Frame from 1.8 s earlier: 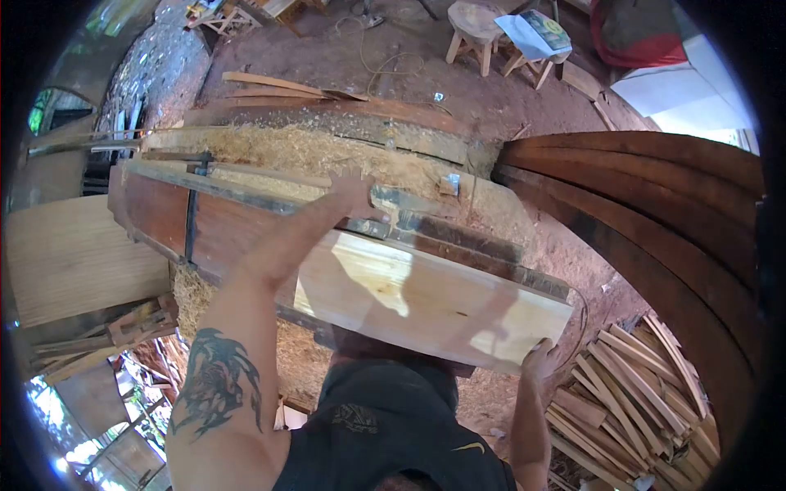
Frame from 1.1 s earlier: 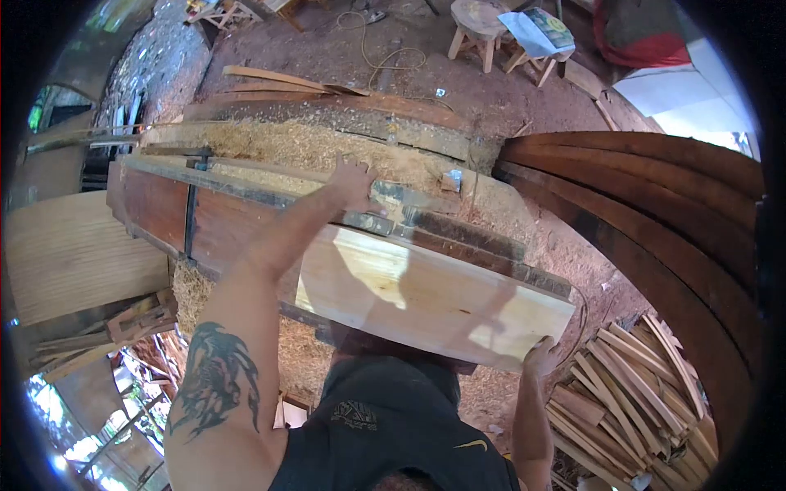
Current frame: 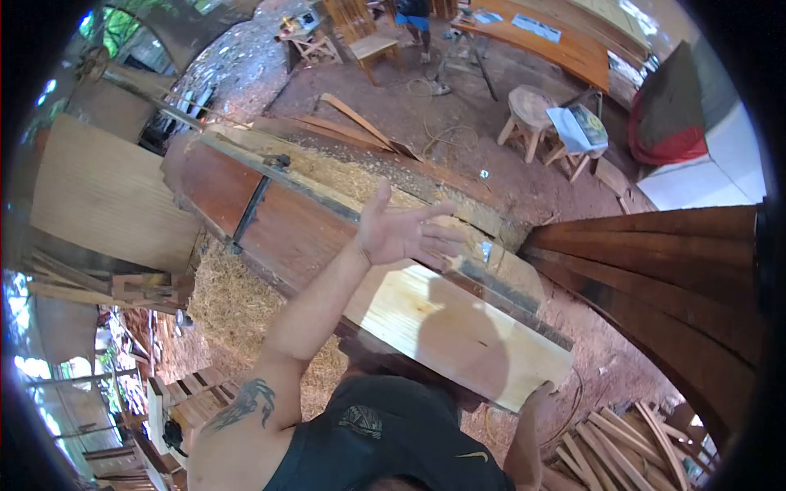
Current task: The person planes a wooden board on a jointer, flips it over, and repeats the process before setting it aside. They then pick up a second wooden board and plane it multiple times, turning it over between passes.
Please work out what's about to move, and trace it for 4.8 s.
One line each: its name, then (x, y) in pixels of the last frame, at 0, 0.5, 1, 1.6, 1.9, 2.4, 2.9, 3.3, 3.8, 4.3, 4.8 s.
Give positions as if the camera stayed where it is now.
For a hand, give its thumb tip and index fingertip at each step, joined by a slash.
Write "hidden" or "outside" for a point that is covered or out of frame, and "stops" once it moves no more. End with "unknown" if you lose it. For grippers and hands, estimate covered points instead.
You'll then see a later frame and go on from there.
pale thick wooden board: (452, 333) (454, 323) (427, 313) (360, 277) (337, 260) (304, 237) (299, 234) (292, 230) (304, 233) (282, 225) (282, 224)
left hand: (381, 174)/(456, 210) (397, 284)/(385, 264) (414, 280)/(383, 264) (341, 231)/(315, 221) (315, 215)/(292, 207) (284, 198)/(265, 190) (279, 195)/(261, 187) (275, 193)/(257, 185) unknown
right hand: (549, 381)/(545, 386) (547, 381)/(557, 381) (531, 354)/(539, 361) (470, 320)/(473, 347) (442, 302)/(451, 320) (398, 276)/(406, 297) (390, 273)/(402, 293) (379, 266)/(392, 289) (376, 263)/(388, 289) (367, 258)/(379, 283) (335, 273)/(327, 259)

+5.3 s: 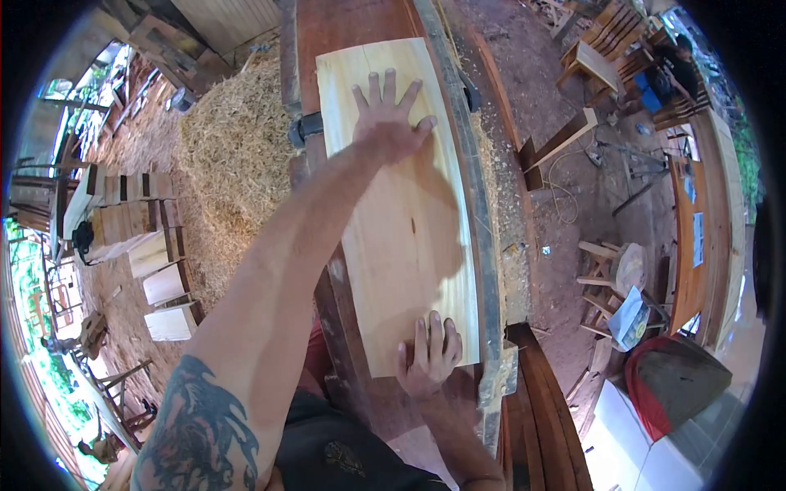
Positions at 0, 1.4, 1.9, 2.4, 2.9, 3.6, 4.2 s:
pale thick wooden board: (402, 199) (377, 101) (366, 75) (346, 53) (341, 43) (341, 30) (342, 24)
right hand: (404, 344)/(422, 322) (378, 231)/(402, 202) (363, 189)/(389, 153) (354, 150)/(378, 117) (352, 115)/(373, 85) (351, 87)/(370, 60) (349, 76)/(370, 51)

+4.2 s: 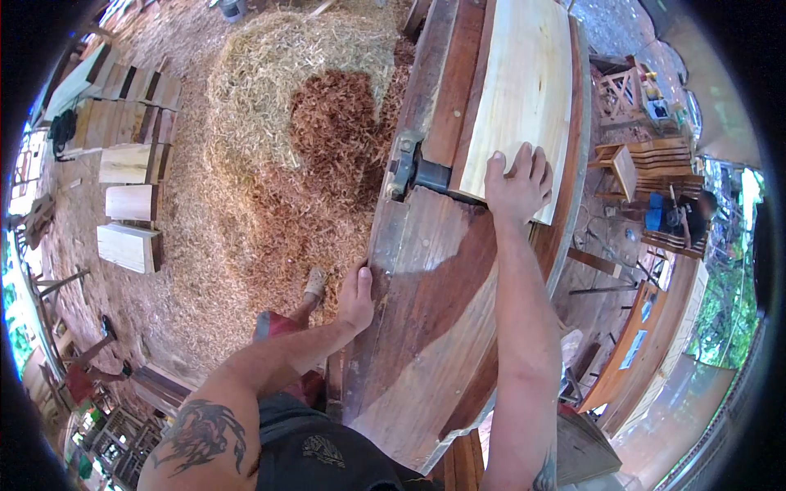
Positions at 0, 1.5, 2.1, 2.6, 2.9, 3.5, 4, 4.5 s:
pale thick wooden board: (526, 98) (481, 21) (527, 17) (552, 35) (543, 41) (388, 358) (363, 488) (367, 474)
left hand: (364, 270)/(366, 260) (371, 271)/(365, 262) (370, 270)/(365, 260) (369, 270)/(363, 260) (369, 269)/(364, 261) (263, 298)/(262, 290) (304, 388)/(311, 356) (349, 425)/(354, 399)
right hand: (498, 158)/(528, 146) (402, 85)/(440, 45) (519, 92)/(566, 73) (561, 122)/(589, 120) (542, 128)/(576, 130) (372, 472)/(409, 458) outside outside

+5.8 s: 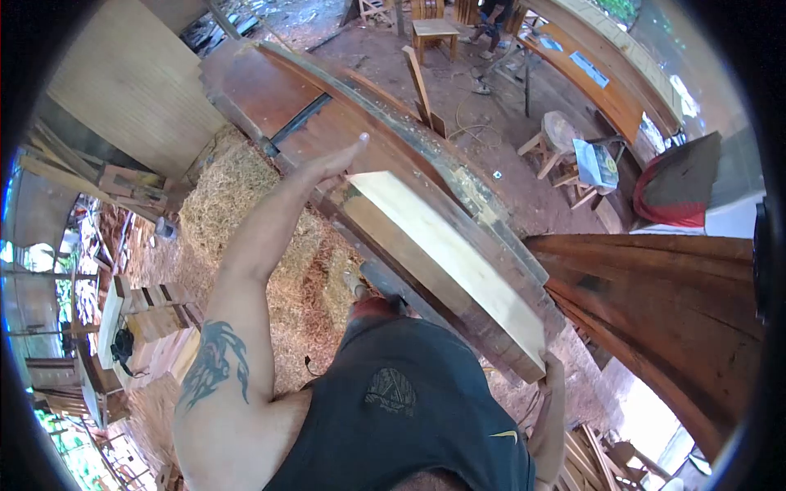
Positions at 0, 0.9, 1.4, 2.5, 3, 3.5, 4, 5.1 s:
pale thick wooden board: (445, 270) (457, 251) (414, 205) (360, 161) (343, 140) (335, 132) (334, 133) (317, 117)
left hand: (366, 142)/(362, 175) (450, 215)/(428, 193) (402, 162)/(379, 145) unknown
right hand: (542, 354)/(535, 346) (521, 335)/(514, 352) (485, 289)/(486, 309) (424, 221)/(424, 243) (411, 209)/(411, 228) (402, 197)/(402, 213) (367, 186)/(364, 167) (340, 162)/(338, 143)

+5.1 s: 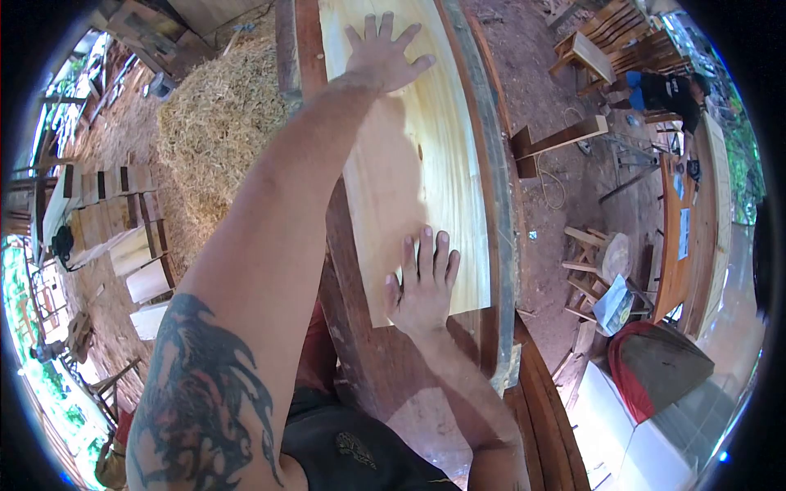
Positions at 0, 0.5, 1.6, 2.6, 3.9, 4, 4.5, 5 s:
pale thick wooden board: (408, 145) (401, 113) (395, 80) (373, 42) (357, 13) (357, 11) outside outside
right hand: (392, 276)/(410, 238) (386, 238)/(405, 196) (377, 180)/(396, 140) (361, 107)/(383, 77) (351, 52)/(371, 28) (351, 49)/(371, 26) (323, 14)/outside (297, 65)/(303, 22)

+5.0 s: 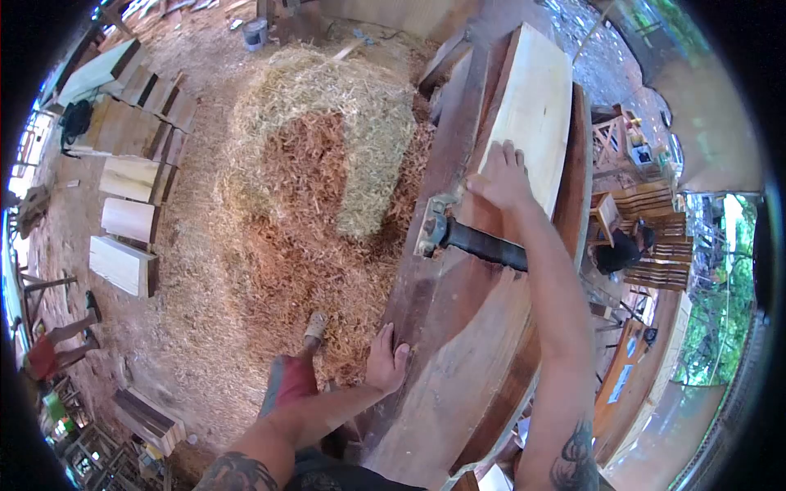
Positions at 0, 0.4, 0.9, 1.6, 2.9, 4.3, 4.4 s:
pale thick wooden board: (531, 113) (513, 105) (504, 90) (561, 111) (435, 358) outside outside
left hand: (405, 345)/(387, 325) (406, 345)/(388, 325) (408, 346)/(387, 326) (406, 346)/(388, 326) (297, 352)/(279, 328) outside outside
right hand: (474, 181)/(499, 145) (463, 160)/(477, 129) (422, 111)/(436, 88) (565, 184)/(597, 171) (419, 484)/(458, 463) outside outside

